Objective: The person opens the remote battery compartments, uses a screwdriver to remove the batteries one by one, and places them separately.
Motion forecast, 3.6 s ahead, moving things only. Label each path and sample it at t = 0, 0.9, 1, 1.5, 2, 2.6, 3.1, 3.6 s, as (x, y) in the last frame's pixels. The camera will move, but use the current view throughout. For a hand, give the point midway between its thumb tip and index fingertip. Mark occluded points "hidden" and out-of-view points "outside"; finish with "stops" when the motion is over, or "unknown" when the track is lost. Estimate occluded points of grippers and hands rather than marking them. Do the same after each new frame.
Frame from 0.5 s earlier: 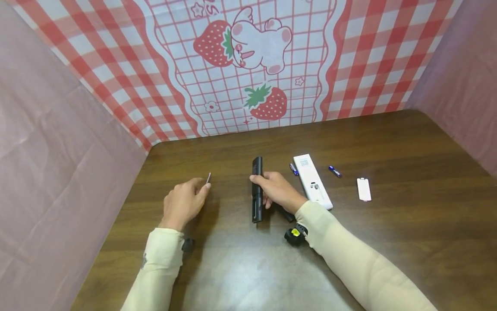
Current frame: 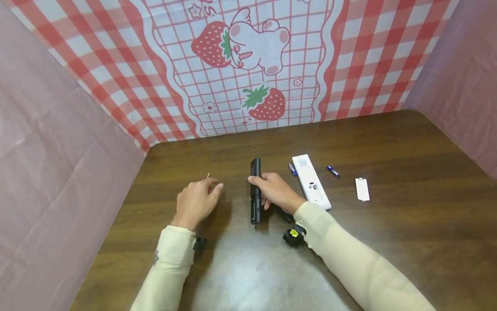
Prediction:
black remote control: (256, 191) (256, 190) (255, 190) (255, 193) (248, 191) (242, 189) (240, 191) (237, 193)
left hand: (226, 182) (239, 184) (239, 185) (239, 187) (236, 186) stops
right hand: (256, 183) (255, 181) (255, 182) (255, 183) (249, 179) (244, 178) (245, 182) (242, 184)

